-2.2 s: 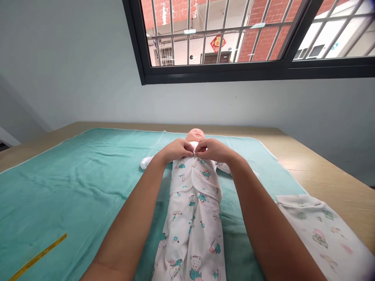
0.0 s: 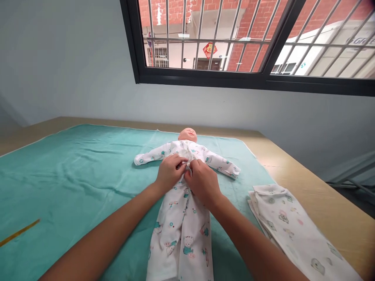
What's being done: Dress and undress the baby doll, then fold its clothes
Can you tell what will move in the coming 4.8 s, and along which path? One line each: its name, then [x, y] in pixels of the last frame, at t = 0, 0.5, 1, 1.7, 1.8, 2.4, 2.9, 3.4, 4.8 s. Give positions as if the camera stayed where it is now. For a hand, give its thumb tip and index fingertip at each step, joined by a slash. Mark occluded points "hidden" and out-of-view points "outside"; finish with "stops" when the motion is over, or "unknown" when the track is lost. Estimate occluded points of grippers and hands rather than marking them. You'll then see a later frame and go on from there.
left hand: [184, 164]/[188, 163] [186, 163]/[188, 164] [187, 164]/[184, 168] [186, 162]/[185, 167] [186, 162]/[185, 166] [186, 163]/[185, 166] [184, 163]/[183, 168] [184, 162]/[182, 167] [184, 160]/[179, 163]

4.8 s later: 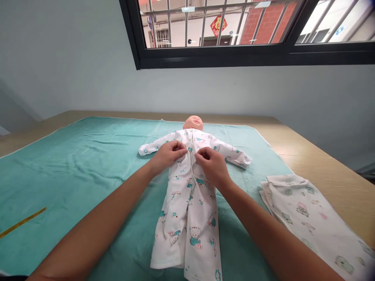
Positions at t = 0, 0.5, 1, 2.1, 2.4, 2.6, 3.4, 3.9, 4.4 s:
white printed baby shirt: [192, 150] [206, 147] [208, 149] [212, 149] [214, 151] [214, 151] [214, 150] [214, 149] [173, 144]
left hand: [189, 149]/[185, 152] [162, 146]/[161, 146] [154, 147]/[154, 145] [157, 136]/[155, 141] [154, 135]/[156, 133] [172, 134]/[176, 131] [173, 140]/[175, 134] [171, 138]/[173, 135] [165, 137]/[166, 138]
right hand: [198, 155]/[198, 159] [228, 148]/[225, 152] unknown

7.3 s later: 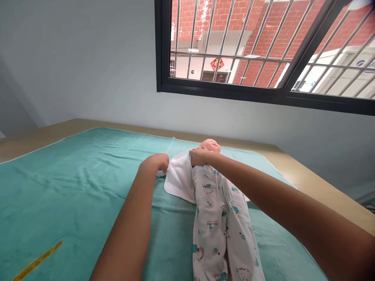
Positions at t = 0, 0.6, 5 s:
white printed baby shirt: [182, 176] [187, 179] [182, 184]
left hand: [165, 172]/[168, 168] [212, 182]/[203, 163] [162, 163]/[167, 157]
right hand: [194, 164]/[192, 159] [230, 167]/[229, 167] [185, 168]/[185, 161]

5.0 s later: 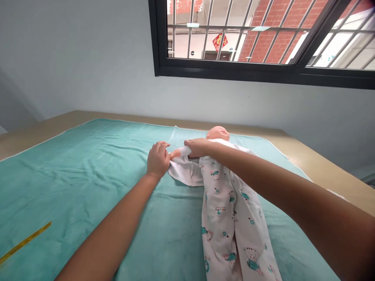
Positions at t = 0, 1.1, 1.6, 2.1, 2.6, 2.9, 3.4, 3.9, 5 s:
white printed baby shirt: [186, 172] [259, 170] [266, 174] [259, 168] [259, 171] [259, 172] [258, 167] [254, 175] [256, 177]
baby doll: [219, 156] [223, 155] [220, 156] [219, 155] [219, 155] [220, 155] [216, 154] [209, 153] [206, 153]
left hand: [166, 152]/[170, 146] [244, 155]/[239, 157] [242, 157]/[240, 154] [242, 156]/[239, 151] [241, 159]/[237, 150] [244, 159]/[240, 159] [243, 159]/[241, 156] [230, 156]/[232, 154] [226, 156]/[226, 153]
right hand: [190, 156]/[189, 149] [252, 157]/[251, 157] [262, 158]/[260, 154] [244, 160]/[250, 156] [250, 159]/[249, 155] [247, 158]/[250, 156] [253, 158]/[248, 154] [256, 160]/[251, 153] [261, 163]/[257, 158]

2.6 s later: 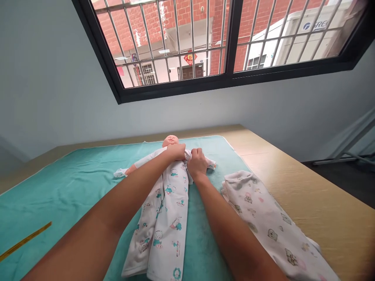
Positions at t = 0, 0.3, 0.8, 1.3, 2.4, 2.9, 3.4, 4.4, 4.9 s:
white printed baby shirt: [190, 166] [189, 167] [187, 163] [184, 170] [182, 171] [182, 172] [182, 172] [182, 174] [157, 176]
baby doll: [169, 160] [170, 160] [170, 160] [161, 160] [157, 161] [154, 161] [152, 162] [162, 162] [160, 163]
left hand: [184, 160]/[183, 152] [186, 159]/[186, 159] [189, 159]/[190, 157] [177, 159]/[180, 156] [171, 159]/[175, 156] [169, 159]/[172, 157] [166, 153]/[167, 150] [184, 156]/[186, 156] [176, 156]/[179, 152]
right hand: [192, 158]/[191, 155] [189, 157]/[192, 155] [193, 157]/[191, 154] [195, 158]/[193, 152] [198, 159]/[195, 155] [199, 162]/[197, 156] [200, 161]/[198, 155] [192, 156]/[194, 154] [219, 146]/[220, 142]

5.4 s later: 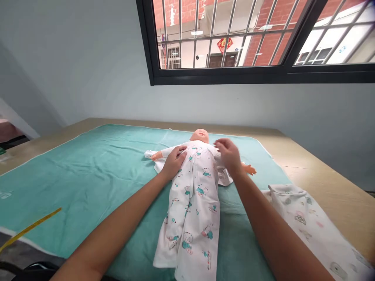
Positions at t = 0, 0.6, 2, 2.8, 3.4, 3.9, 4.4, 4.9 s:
white printed baby pants: [192, 203] [190, 206] [191, 217] [190, 224] [189, 229] [189, 230] [188, 232] [186, 234]
left hand: [186, 152]/[188, 148] [189, 153]/[186, 153] [186, 178]/[178, 173] [179, 199]/[179, 173] [180, 193]/[174, 182] [180, 187]/[173, 183] [173, 218]/[185, 181] [175, 205]/[182, 187]
right hand: [219, 144]/[216, 143] [209, 151]/[211, 156] [206, 181]/[218, 184] [201, 200]/[214, 194] [200, 197]/[216, 198] [203, 193]/[216, 199] [205, 237]/[206, 199] [200, 229]/[210, 220]

